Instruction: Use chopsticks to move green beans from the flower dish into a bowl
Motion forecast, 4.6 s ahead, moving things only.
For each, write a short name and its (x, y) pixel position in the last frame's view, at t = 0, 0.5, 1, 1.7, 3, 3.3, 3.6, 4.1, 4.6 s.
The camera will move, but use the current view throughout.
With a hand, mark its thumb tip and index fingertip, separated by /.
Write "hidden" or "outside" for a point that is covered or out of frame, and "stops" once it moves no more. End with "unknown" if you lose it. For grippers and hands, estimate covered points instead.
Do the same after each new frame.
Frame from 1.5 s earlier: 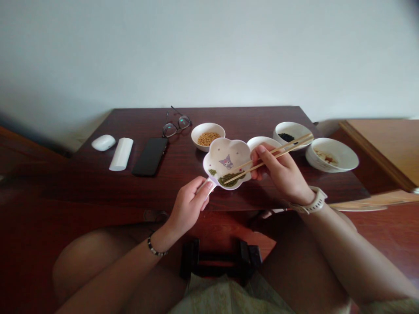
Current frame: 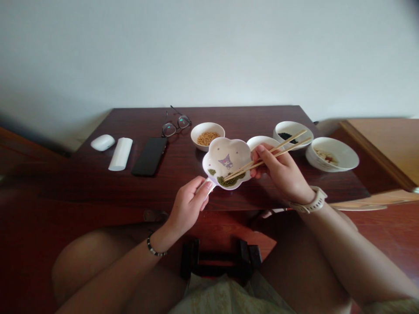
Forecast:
right hand: (258, 145)/(253, 161) (258, 147)/(253, 163) (259, 146)/(253, 162) (256, 148)/(252, 164) (258, 147)/(252, 162) (258, 147)/(253, 162) (253, 150)/(249, 166) stops

